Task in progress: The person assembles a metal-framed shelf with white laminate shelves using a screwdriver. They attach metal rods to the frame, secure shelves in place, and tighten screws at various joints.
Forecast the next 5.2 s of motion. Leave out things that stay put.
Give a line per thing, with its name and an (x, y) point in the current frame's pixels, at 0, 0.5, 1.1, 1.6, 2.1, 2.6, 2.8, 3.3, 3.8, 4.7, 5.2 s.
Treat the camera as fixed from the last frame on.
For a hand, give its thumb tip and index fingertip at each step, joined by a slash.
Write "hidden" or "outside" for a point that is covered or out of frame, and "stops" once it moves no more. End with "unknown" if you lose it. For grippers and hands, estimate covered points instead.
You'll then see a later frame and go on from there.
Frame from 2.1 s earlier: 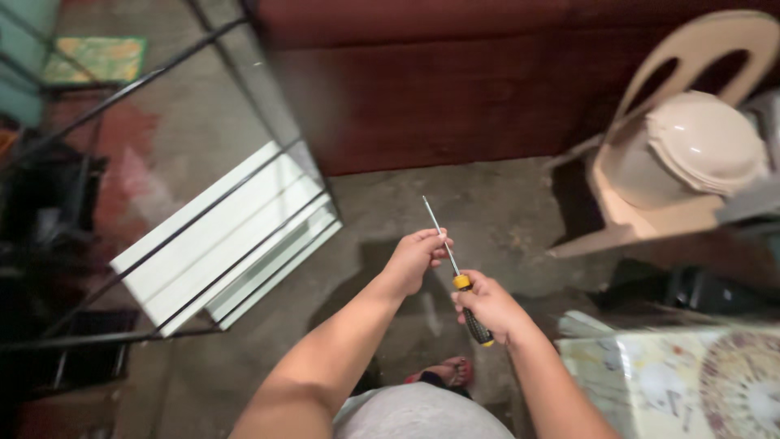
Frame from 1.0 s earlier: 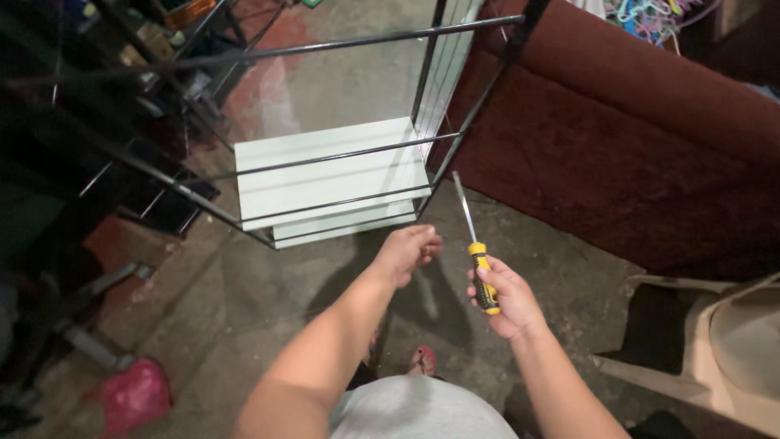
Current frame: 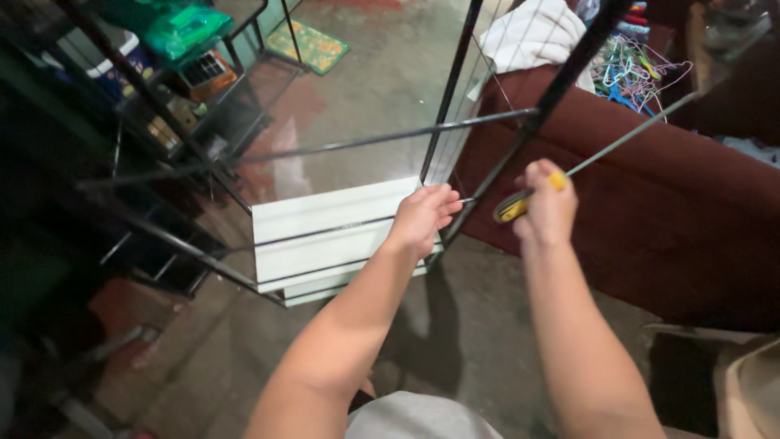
yellow and black screwdriver: (558, 179) (603, 105) (594, 109) (592, 122) (491, 152) (424, 188) (406, 198) (392, 207) (427, 201) (486, 175) (493, 179)
thin black metal rod: (317, 149) (317, 149) (308, 163) (316, 168) (285, 167) (280, 163) (265, 165) (332, 172) (392, 138) (418, 111) (427, 111)
left hand: (444, 187)/(450, 188) (476, 141)/(473, 134) (483, 124)/(494, 129) (492, 139)/(497, 138) (485, 164)/(497, 167) (476, 212)/(478, 215) (464, 219)/(467, 215) (327, 237)/(329, 234) (351, 220)/(356, 223) (356, 220)/(363, 225) (358, 223)/(360, 222)
right hand: (533, 168)/(541, 160) (576, 85)/(589, 81) (563, 96)/(579, 93) (562, 111)/(583, 97) (472, 162)/(479, 147) (414, 204)/(415, 191) (397, 213)/(396, 198) (379, 223)/(382, 215) (418, 204)/(424, 195) (474, 182)/(483, 175) (479, 186)/(491, 180)

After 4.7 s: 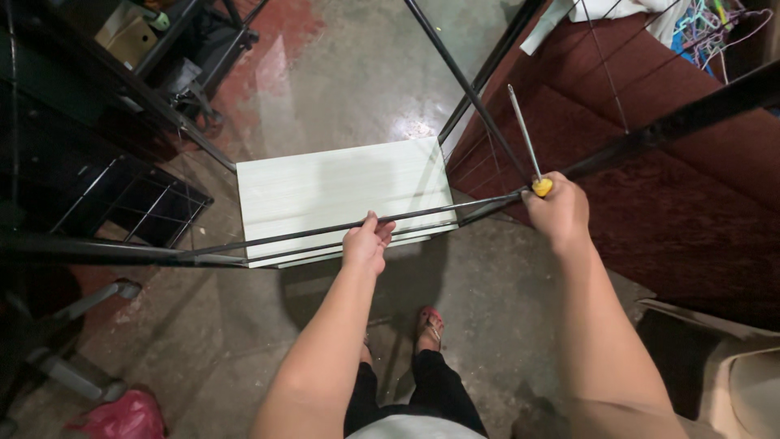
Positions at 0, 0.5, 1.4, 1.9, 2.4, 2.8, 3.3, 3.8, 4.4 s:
yellow and black screwdriver: (541, 185) (548, 189) (553, 189) (482, 213) (341, 216) (347, 213) (352, 225) (330, 235) (363, 246)
thin black metal rod: (479, 106) (492, 105) (495, 102) (460, 157) (262, 177) (267, 171) (267, 181) (249, 189) (300, 205)
thin black metal rod: (353, 226) (353, 226) (349, 227) (317, 237) (316, 236) (317, 235) (319, 244) (314, 236) (328, 267)
left hand: (371, 213)/(378, 219) (373, 216)/(375, 214) (407, 214)/(408, 213) (318, 218)/(324, 220) (188, 249)/(164, 259) (176, 243)/(169, 242) (173, 247)/(171, 250) (178, 260)/(167, 260) (271, 266)/(265, 271)
right hand: (525, 192)/(537, 184) (529, 196)/(544, 189) (542, 191)/(553, 185) (473, 216)/(482, 207) (333, 232)/(345, 220) (339, 228)/(350, 216) (343, 240)/(354, 227) (323, 249)/(334, 237) (355, 262)/(365, 250)

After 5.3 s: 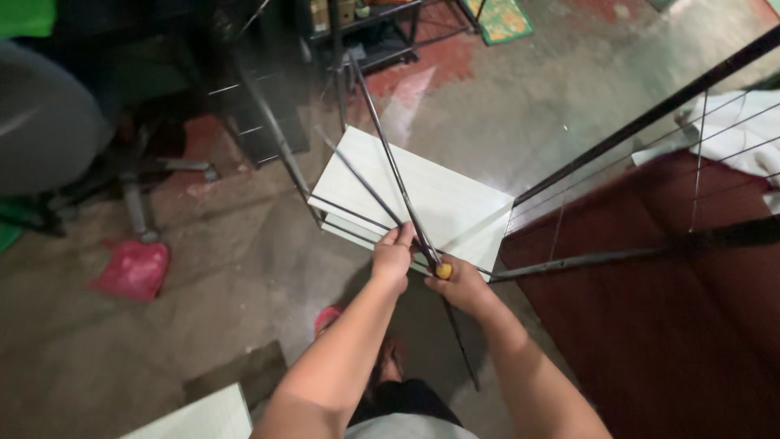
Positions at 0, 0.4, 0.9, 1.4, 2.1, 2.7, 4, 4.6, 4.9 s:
yellow and black screwdriver: (444, 270) (432, 284) (372, 291) (303, 299) (286, 318) (232, 365) outside outside outside
thin black metal rod: (409, 207) (402, 231) (311, 256) (264, 277) (243, 309) (203, 398) outside outside outside
thin black metal rod: (406, 228) (407, 249) (348, 284) (290, 325) (265, 348) outside outside outside outside
left hand: (409, 224)/(416, 231) (407, 247)/(417, 247) (342, 290)/(356, 280) (304, 342)/(294, 326) (289, 348)/(287, 341) outside outside outside outside
right hand: (428, 281)/(435, 273) (415, 296)/(422, 288) (355, 310)/(360, 298) (282, 316)/(290, 309) (270, 339)/(277, 331) (221, 393)/(225, 380) outside outside outside

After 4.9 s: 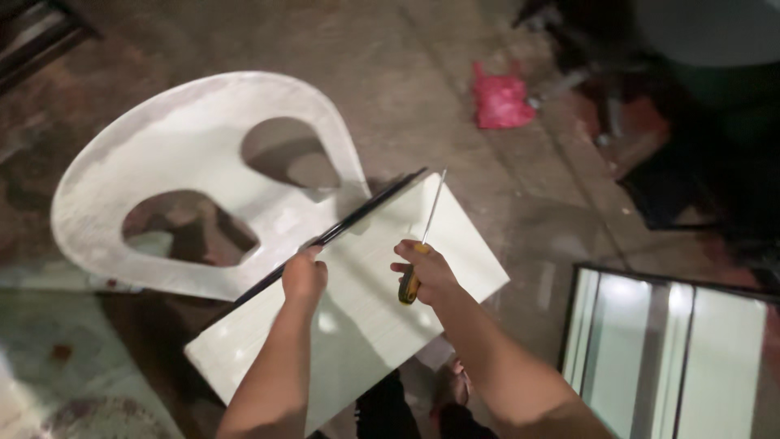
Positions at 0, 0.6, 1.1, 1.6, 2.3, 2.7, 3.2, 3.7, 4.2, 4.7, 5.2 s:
yellow and black screwdriver: (422, 248) (536, 325) (573, 404) outside outside outside outside outside outside outside outside
black metal rack with white shelves: (707, 360) (707, 360) (707, 360) (707, 360) (707, 360) (707, 360) (707, 360) (707, 360) (683, 412) (701, 420) (706, 395)
left hand: (318, 265)/(318, 248) (470, 269)/(478, 257) (547, 349)/(550, 342) (591, 412)/(585, 405) outside outside (642, 425)/(641, 420) (640, 434)/(637, 422) outside outside outside
right hand: (400, 249)/(401, 243) (517, 313)/(517, 306) (558, 387)/(556, 384) outside/(569, 438) outside outside outside outside outside outside outside

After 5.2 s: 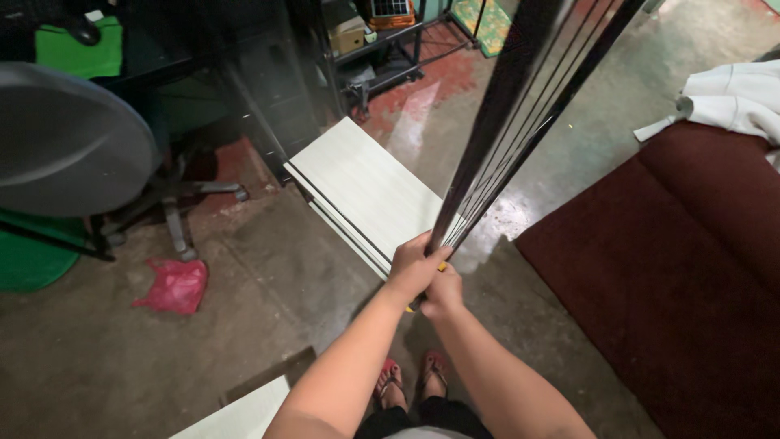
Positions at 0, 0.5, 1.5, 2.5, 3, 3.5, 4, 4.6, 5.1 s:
yellow and black screwdriver: (440, 267) (437, 276) (491, 319) (466, 335) (464, 308) (473, 292) (469, 290) (462, 304) (464, 308)
black metal rack with white shelves: (372, 195) (373, 197) (406, 202) stops
left hand: (449, 249)/(444, 240) (441, 263)/(435, 255) (411, 310)/(395, 299) (410, 320)/(400, 315) (418, 292)/(399, 288) (422, 272)/(411, 269) (417, 273)/(409, 271) (414, 266)/(406, 260) (413, 268)/(406, 261)
right hand: (423, 261)/(425, 259) (421, 271)/(417, 268) (487, 330)/(485, 326) (469, 348)/(467, 337) (472, 318)/(463, 309) (493, 302)/(476, 292) (484, 301)/(470, 290) (476, 316)/(464, 303) (476, 321)/(466, 308)

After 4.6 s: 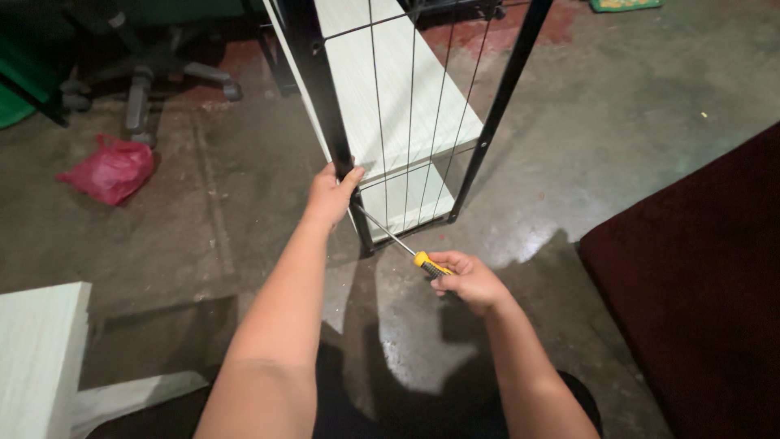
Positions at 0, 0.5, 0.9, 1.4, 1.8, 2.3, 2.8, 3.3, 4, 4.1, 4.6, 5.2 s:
yellow and black screwdriver: (420, 259) (420, 263) (414, 261) (411, 260) (407, 258) (408, 259) (405, 261) (397, 266) (400, 262) (404, 265) stops
left hand: (361, 171)/(355, 164) (358, 173)/(354, 162) (358, 175)/(354, 162) (352, 179)/(333, 159) (336, 180)/(336, 172) (348, 187)/(341, 173) (353, 191)/(349, 174) (352, 191)/(349, 176) (354, 191)/(352, 179) (356, 190)/(354, 178) (342, 176)/(354, 179) (348, 175)/(360, 177)
right hand: (436, 284)/(425, 260) (431, 288)/(424, 265) (423, 288)/(418, 262) (428, 287)/(419, 261) (429, 282)/(421, 267) (433, 281)/(419, 270) (417, 285)/(412, 276) (401, 295)/(404, 283) (394, 297)/(412, 268) (403, 290)/(416, 266) (426, 293)/(415, 279) (413, 285)/(409, 278)

